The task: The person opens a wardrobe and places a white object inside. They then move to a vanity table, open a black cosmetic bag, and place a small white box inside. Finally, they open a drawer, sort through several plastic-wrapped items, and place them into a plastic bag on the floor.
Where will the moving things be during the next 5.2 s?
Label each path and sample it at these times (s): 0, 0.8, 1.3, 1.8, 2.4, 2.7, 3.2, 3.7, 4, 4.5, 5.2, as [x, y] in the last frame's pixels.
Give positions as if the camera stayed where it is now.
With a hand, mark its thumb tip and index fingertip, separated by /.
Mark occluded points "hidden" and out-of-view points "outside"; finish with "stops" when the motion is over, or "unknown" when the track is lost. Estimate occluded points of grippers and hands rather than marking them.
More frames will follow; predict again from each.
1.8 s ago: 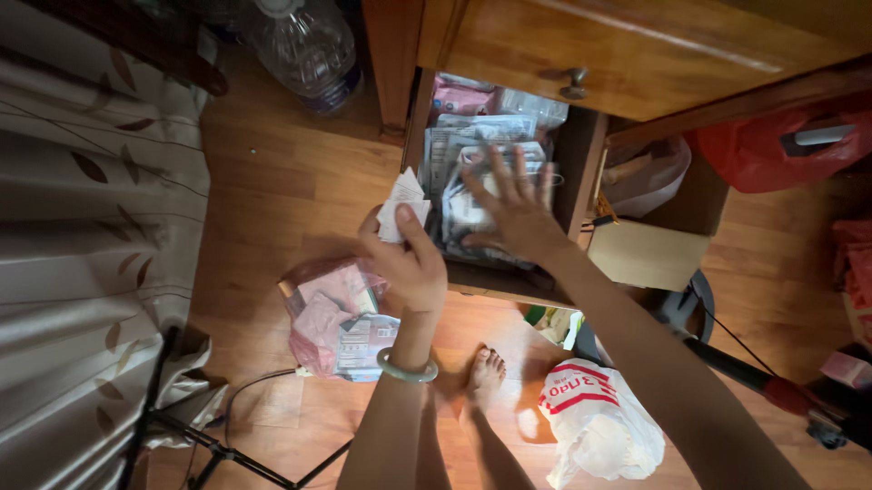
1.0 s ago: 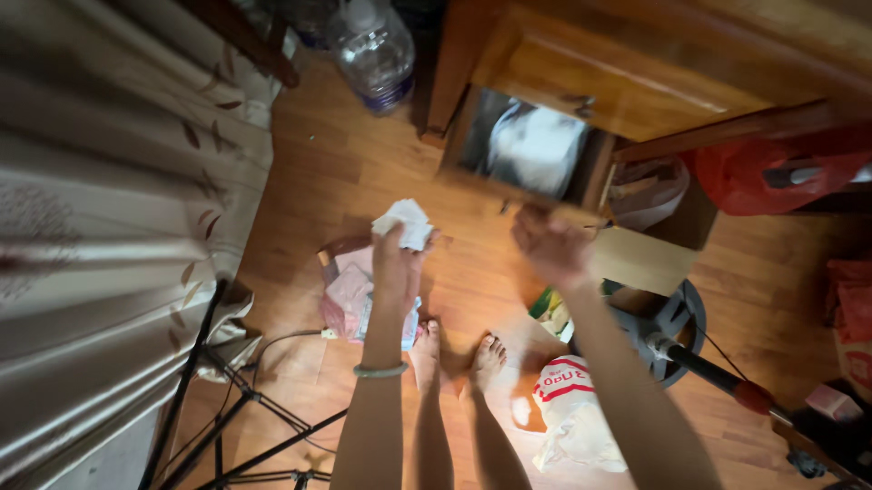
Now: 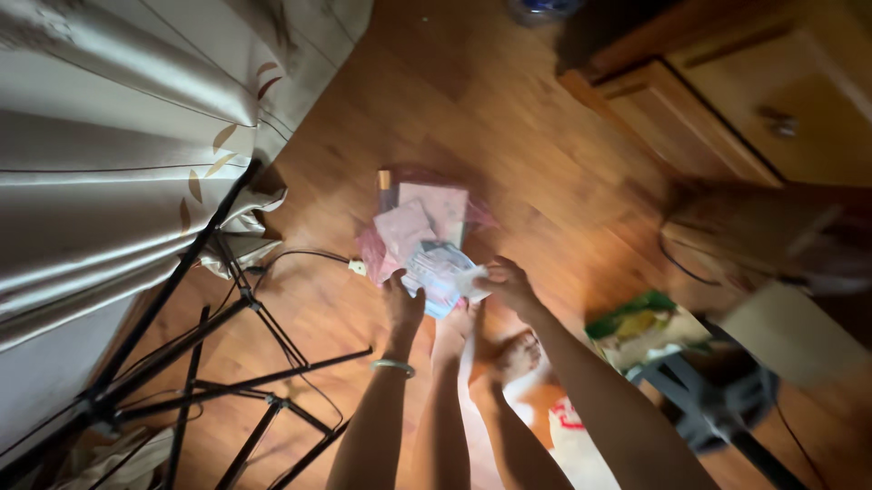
small white paper slip: [471, 282] [567, 312] [680, 419] hidden hidden hidden hidden hidden hidden hidden hidden
knobless wooden drawer: [674, 129] [674, 129] [674, 129] [674, 129] [674, 129] [674, 129] [674, 129] [674, 129] [674, 129] [680, 124] [633, 183]
pink plastic bag with boxes: [420, 225] [410, 233] [439, 325] hidden hidden hidden hidden outside [455, 336] [415, 213] [422, 224]
flat blue-white plastic packets: [439, 275] [546, 315] [670, 414] hidden hidden hidden hidden hidden hidden hidden hidden
left hand: [425, 286]/[405, 263] [490, 222]/[482, 210] [454, 294]/[435, 295] unknown
right hand: [475, 281]/[485, 260] [572, 313]/[581, 316] [704, 438]/[717, 413] unknown

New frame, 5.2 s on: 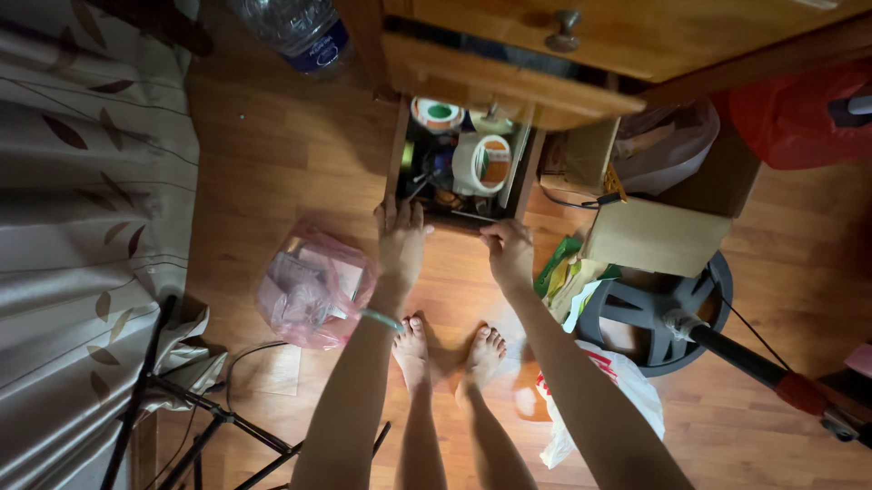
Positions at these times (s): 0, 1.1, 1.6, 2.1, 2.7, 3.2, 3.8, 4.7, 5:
wooden drawer with metal knob: [507, 84] [507, 84] [502, 96] [504, 114] [507, 98] [508, 98] [509, 76] stops
knobless wooden drawer: [456, 177] [455, 195] [464, 202] stops
left hand: [434, 226]/[416, 201] [429, 242]/[410, 232] [415, 103]/[414, 97] [437, 114]/[428, 98] [434, 118]/[421, 104] [440, 122]/[417, 101] [434, 105]/[420, 95] [421, 103]/[423, 100] [420, 97]/[421, 94]
right hand: [487, 238]/[485, 234] [488, 147]/[491, 131] [491, 144]/[501, 139] [493, 134]/[491, 139] [493, 121]/[491, 128] [495, 128]/[491, 130] [499, 109]/[493, 115] [431, 150]/[448, 128] [445, 134]/[445, 127]

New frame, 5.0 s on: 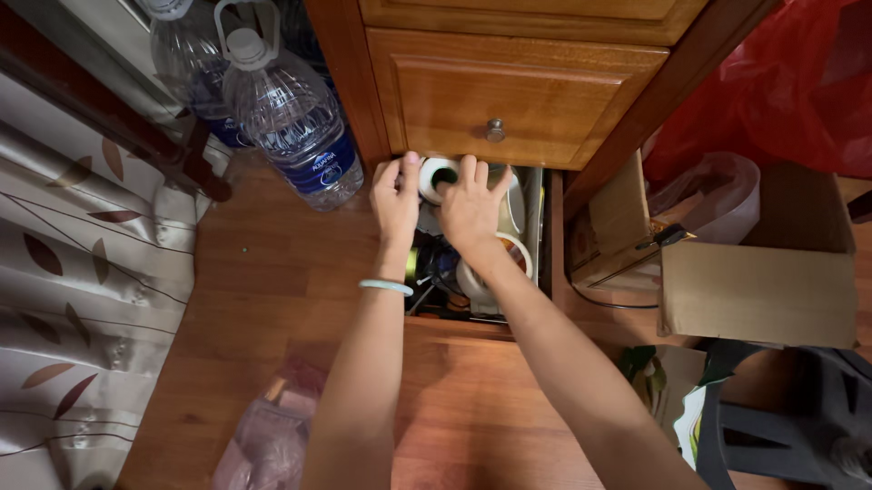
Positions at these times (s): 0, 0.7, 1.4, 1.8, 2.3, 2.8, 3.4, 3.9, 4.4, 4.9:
white thread spool with green core: [439, 178] [447, 171] [437, 179] [432, 190] [432, 190] [438, 183] [436, 186] [439, 191] [396, 204] [386, 195]
blue tape roll: hidden [446, 196] [434, 240] [429, 290] [438, 268] [434, 283] stops
yellowish clear tape roll: [510, 204] [510, 204] [510, 204] [500, 205] [487, 205] [491, 209] [485, 206] [490, 206] [487, 214] [483, 224]
left hand: [414, 156]/[416, 161] [455, 194]/[435, 169] [434, 226]/[424, 199] [443, 312]/[444, 244] [441, 259]/[431, 212] [461, 220]/[434, 175] [452, 211]/[406, 165] [460, 231]/[431, 172] [402, 215]/[385, 188] [400, 208]/[372, 182]
right hand: [447, 201]/[446, 196] [475, 213]/[467, 191] [451, 187]/[433, 189] [449, 206]/[463, 184] [474, 225]/[484, 212] [464, 300]/[492, 229] [484, 227]/[498, 182] [486, 223]/[471, 199] [445, 204]/[447, 198] [431, 230]/[445, 193]

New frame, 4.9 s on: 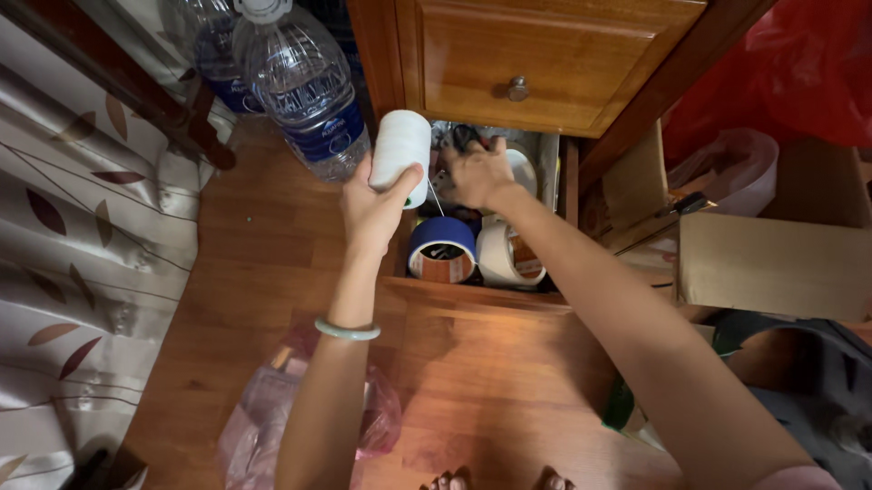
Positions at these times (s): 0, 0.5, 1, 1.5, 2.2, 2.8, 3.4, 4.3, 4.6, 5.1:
white thread spool with green core: [402, 157] [406, 156] [452, 158] [446, 171] [450, 167] stops
blue tape roll: [441, 250] [441, 250] [441, 250] [441, 250] [441, 250] [441, 250] [457, 232] [447, 233] stops
white tape roll with orange core: [511, 252] [511, 252] [511, 252] [511, 252] [511, 252] [511, 252] [599, 192] [512, 226] [513, 211] [519, 228]
small white circuit breaker: [444, 170] [450, 160] [538, 178] [524, 174] [466, 139] [458, 144] stops
left hand: [418, 169]/[387, 144] [430, 165]/[370, 144] [471, 183]/[421, 150] [471, 191]/[451, 155] [488, 202]/[459, 145] [465, 206]/[452, 170] [469, 234]/[459, 228] [490, 239]/[474, 188] [515, 252]/[494, 193] [484, 290]/[466, 248]
right hand: [443, 200]/[457, 163] [443, 159]/[466, 130] [543, 162]/[555, 141] [549, 155]/[560, 152] [451, 147]/[457, 140] [518, 208]/[528, 211] [661, 148]/[608, 159] [512, 270]/[515, 255] [510, 250]/[521, 189] [506, 300]/[535, 234]

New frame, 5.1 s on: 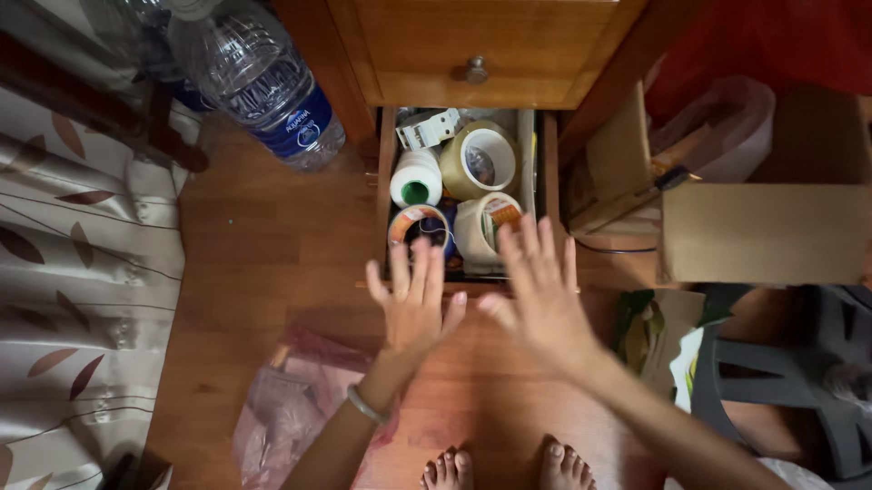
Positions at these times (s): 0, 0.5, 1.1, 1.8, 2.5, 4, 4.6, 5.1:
knobless wooden drawer: [463, 207] [466, 168] [471, 140] [462, 151] stops
pink plastic bag with boxes: [300, 408] [300, 408] [300, 408] [300, 408] [330, 398] [560, 418] [501, 310] [470, 359]
green and white empty package: [661, 340] [661, 340] [661, 340] [661, 340] [661, 340] [661, 340] [661, 340] [678, 396]
left hand: [461, 288]/[438, 249] [466, 250]/[431, 192] [468, 176]/[442, 135] [452, 479]/[448, 470] [367, 427]/[342, 422] [515, 393]/[508, 394] [476, 291]/[461, 313] [439, 322]/[432, 343]
right hand: [480, 302]/[505, 232] [486, 253]/[501, 190] [515, 145]/[515, 151] [358, 473]/[338, 421] [384, 334]/[375, 340] [620, 417]/[627, 379] outside [758, 439]/[755, 432]

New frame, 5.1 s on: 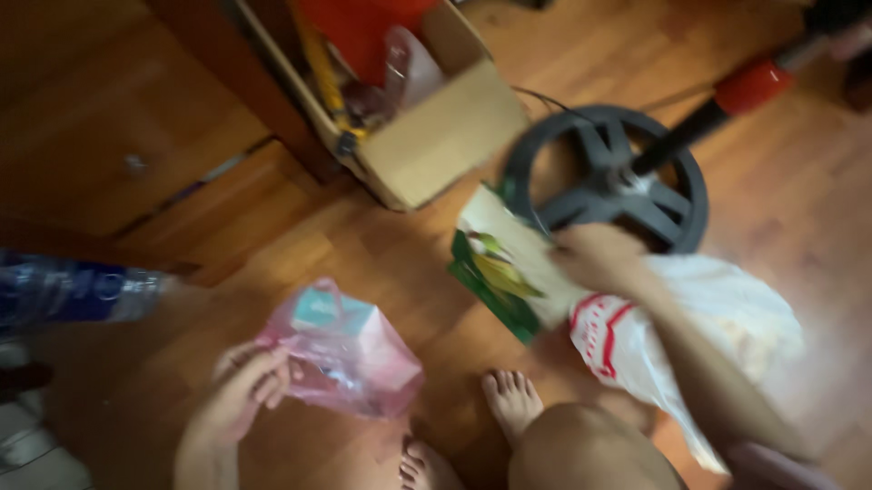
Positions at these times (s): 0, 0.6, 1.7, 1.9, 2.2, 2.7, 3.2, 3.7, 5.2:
pink plastic bag with boxes: [341, 354] [316, 361] [447, 284] [449, 306] [436, 293] [441, 288] [452, 287] [459, 267] [459, 267]
green and white empty package: [511, 265] [320, 29] [389, 82] [389, 82] [389, 82] [389, 82] [389, 82] [389, 82] hidden
white plastic bag with red print: [688, 340] [688, 340] [669, 342] [617, 347] [611, 351] [608, 347] [625, 337] [625, 337] [610, 320]
small translucent filled plastic bag: hidden hidden hidden hidden hidden hidden [715, 284] [653, 237] [346, 98]
left hand: [279, 346]/[285, 366] [251, 383]/[261, 401] [414, 264]/[431, 269] [425, 286]/[442, 272] [435, 296]/[444, 291] [422, 271]/[411, 273] [446, 284]/[437, 242] [621, 318]/[615, 237] [545, 305]/[561, 276]
right hand: [560, 257]/[564, 252] [358, 5]/[372, 11] [561, 339]/[564, 318] [554, 309]/[554, 294] [663, 282]/[666, 274] [616, 307]/[599, 273] [743, 245]/[746, 274] [744, 173]/[731, 214] [594, 313]/[607, 309]

